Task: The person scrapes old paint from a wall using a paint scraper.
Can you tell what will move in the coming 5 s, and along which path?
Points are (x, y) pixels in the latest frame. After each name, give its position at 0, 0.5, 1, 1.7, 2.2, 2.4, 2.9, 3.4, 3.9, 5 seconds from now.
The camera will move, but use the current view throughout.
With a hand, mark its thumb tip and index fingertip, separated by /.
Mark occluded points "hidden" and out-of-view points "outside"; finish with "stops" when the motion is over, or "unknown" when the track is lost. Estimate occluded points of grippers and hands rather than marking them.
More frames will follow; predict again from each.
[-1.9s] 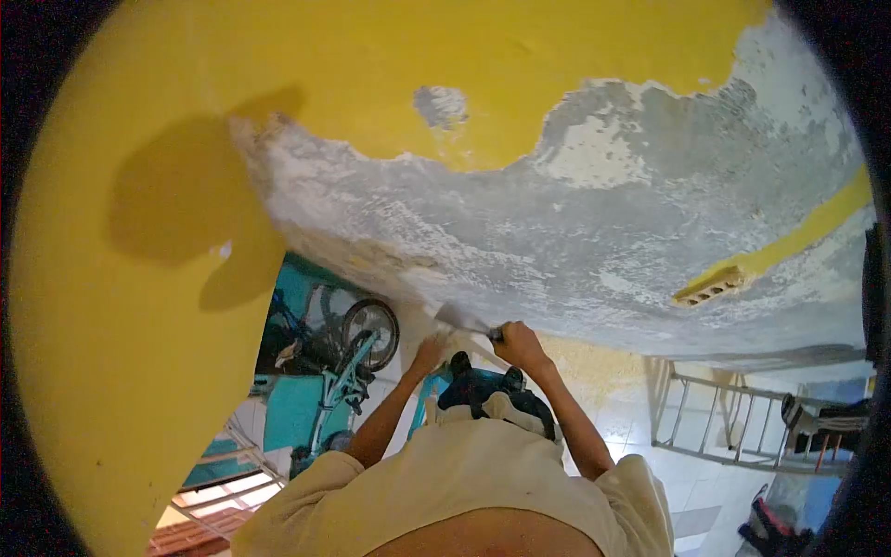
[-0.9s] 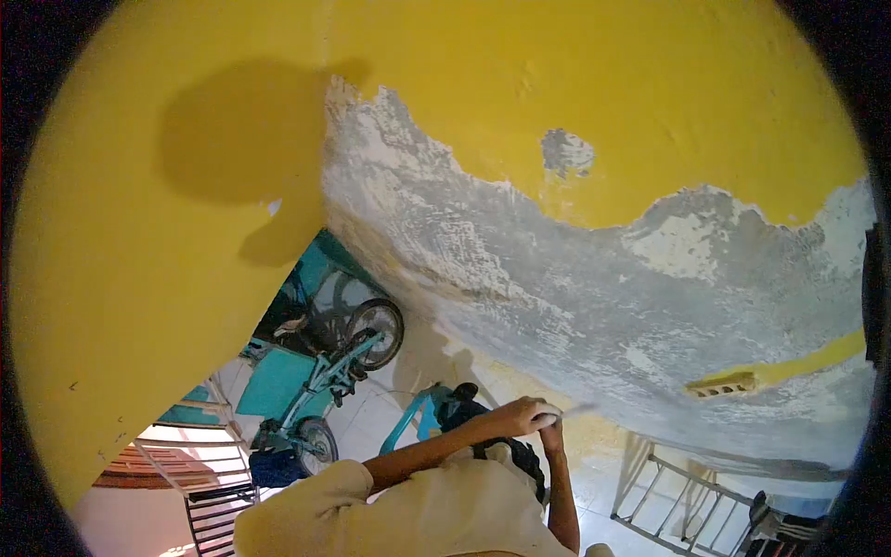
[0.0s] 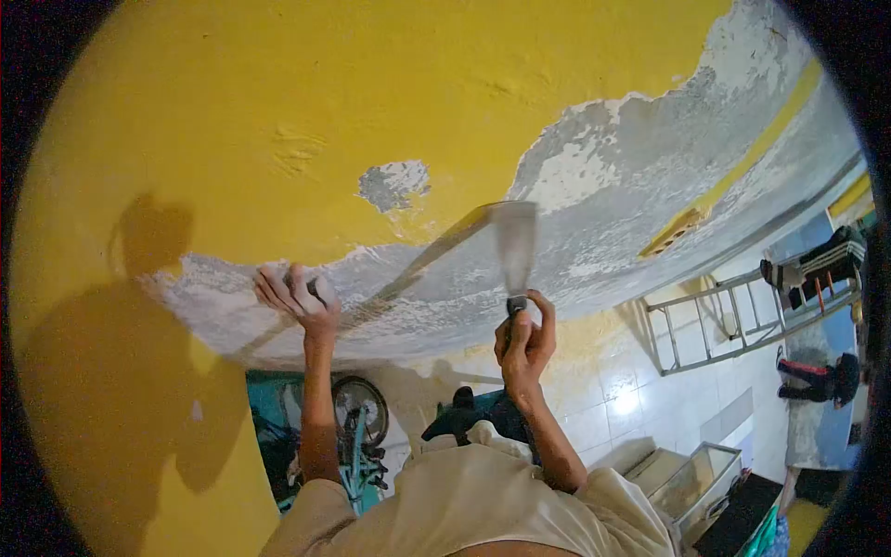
metal paint scraper with black handle: (515, 278) (511, 283) (497, 284) (466, 307) (479, 367) (462, 333) (390, 296) (497, 312) (508, 275) (423, 354)
left hand: (315, 274)/(294, 260) (339, 291)/(327, 277) (335, 294)/(324, 281) (348, 298)/(337, 285) (477, 362)/(461, 362) (467, 330)/(453, 339) (396, 289)/(380, 305) (505, 302)/(509, 297) (510, 222)/(528, 243) (420, 326)/(428, 337)
right hand: (524, 311)/(519, 293) (500, 320)/(517, 299) (486, 321)/(498, 304) (452, 330)/(446, 329) (460, 396)/(456, 375) (501, 386)/(519, 353) (555, 383)/(608, 353) (465, 360)/(459, 348) (481, 319)/(481, 319) (474, 404)/(491, 381)

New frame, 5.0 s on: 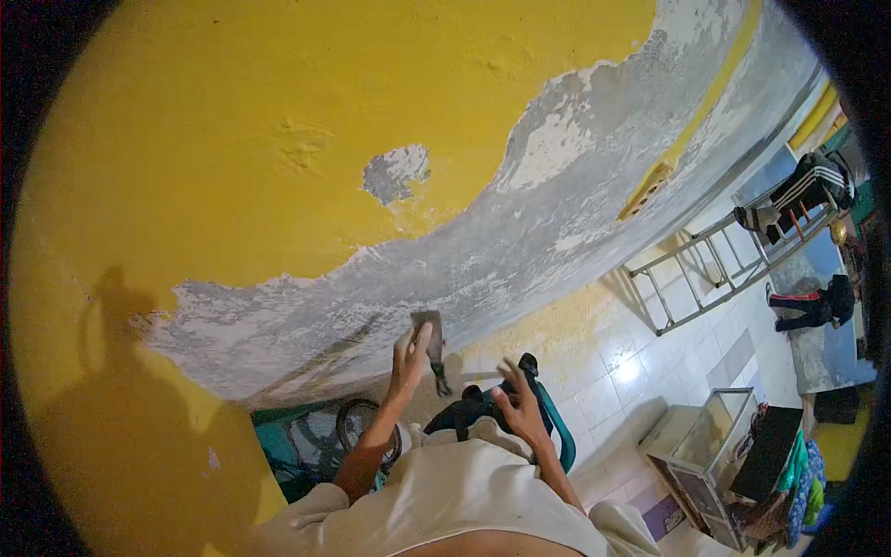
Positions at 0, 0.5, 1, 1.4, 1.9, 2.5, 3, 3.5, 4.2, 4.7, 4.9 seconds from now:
metal paint scraper with black handle: (434, 351) (464, 364) (454, 351) (479, 341) (519, 251) (518, 252) (524, 240) (532, 315) (522, 290) (469, 362) (512, 318)
left hand: (426, 323)/(435, 334) (471, 332)/(476, 338) (455, 313)/(466, 325) (479, 305)/(489, 316) (510, 194)/(529, 201) (507, 200)/(528, 209) (509, 184)/(528, 193) (479, 272)/(476, 272) (510, 239)/(506, 261) (423, 329)/(439, 329) (469, 270)/(486, 276)
right hand: (495, 390)/(505, 364) (533, 381)/(582, 347) (500, 390)/(556, 343) (467, 383)/(471, 370) (509, 293)/(506, 294) (510, 290)/(505, 292) (515, 280)/(510, 286) (533, 344)/(526, 356) (517, 326)/(512, 330) (534, 305)/(528, 293) (535, 317)/(522, 313)

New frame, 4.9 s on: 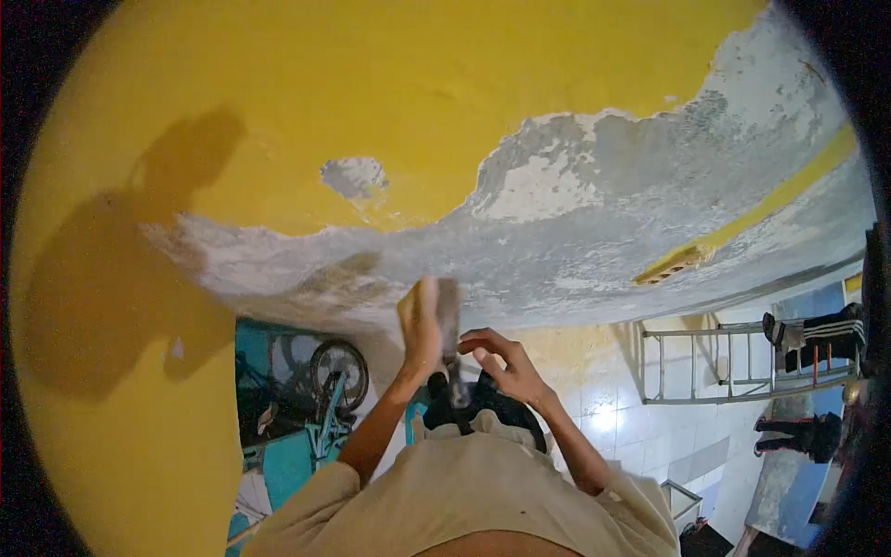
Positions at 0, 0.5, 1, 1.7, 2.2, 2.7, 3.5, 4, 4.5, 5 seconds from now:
metal paint scraper with black handle: (450, 340) (492, 283) (477, 283) (493, 255) (494, 275) (483, 277) (475, 354) (488, 283) (480, 289) (486, 273)
left hand: (425, 279)/(446, 290) (485, 241)/(490, 262) (472, 227)/(487, 247) (490, 202)/(483, 228) (492, 244)/(490, 257) (481, 231)/(500, 252) (459, 308)/(468, 320) (485, 225)/(516, 230) (479, 223)/(515, 240) (483, 211)/(516, 229)
right hand: (477, 347)/(470, 337) (477, 325)/(464, 330) (470, 312)/(454, 325) (474, 291)/(459, 307) (479, 305)/(470, 324) (467, 310)/(454, 321) (474, 379)/(474, 389) (474, 314)/(460, 327) (467, 333)/(458, 344) (471, 313)/(455, 328)

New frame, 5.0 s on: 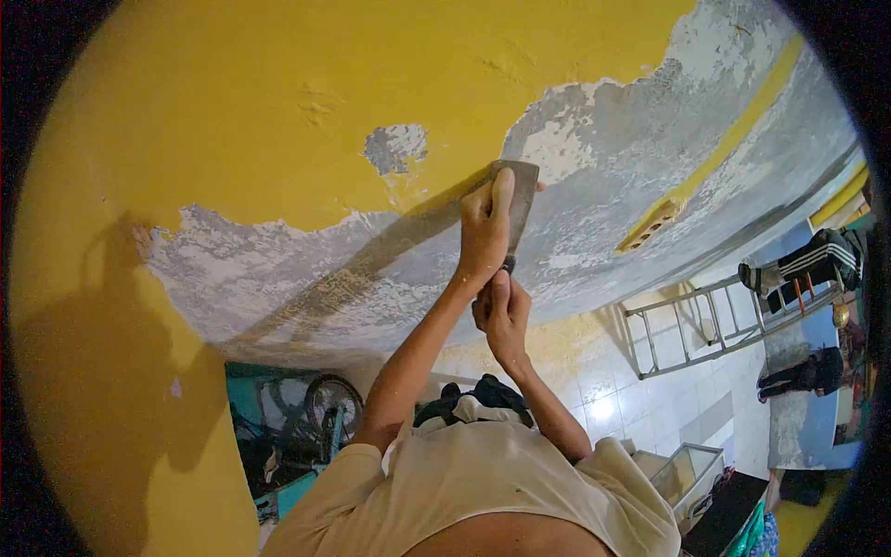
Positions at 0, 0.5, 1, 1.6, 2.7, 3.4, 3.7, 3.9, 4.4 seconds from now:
metal paint scraper with black handle: (514, 234) (519, 236) (523, 224) (532, 225) (510, 246) (510, 242) (516, 230) (506, 257) (503, 271)
left hand: (508, 175)/(533, 191) (515, 179)/(533, 193) (515, 164)/(537, 187) (517, 168)/(535, 184) (506, 204)/(523, 220) (509, 193)/(529, 212) (510, 174)/(531, 188) (510, 213)/(523, 232) (507, 231)/(505, 239)
right hand: (504, 276)/(488, 298) (505, 279)/(489, 298) (510, 273)/(494, 291) (526, 268)/(519, 279) (500, 289)/(490, 292) (497, 280)/(490, 301) (502, 267)/(495, 285) (502, 289)/(495, 309) (501, 311)/(500, 314)

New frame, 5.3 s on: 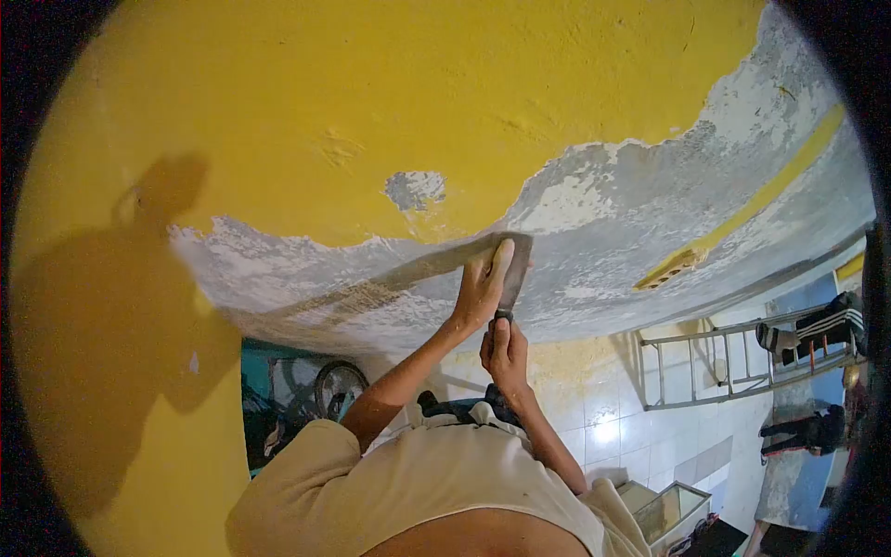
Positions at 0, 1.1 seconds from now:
right hand: (504, 318)/(490, 337) (503, 312)/(486, 319)

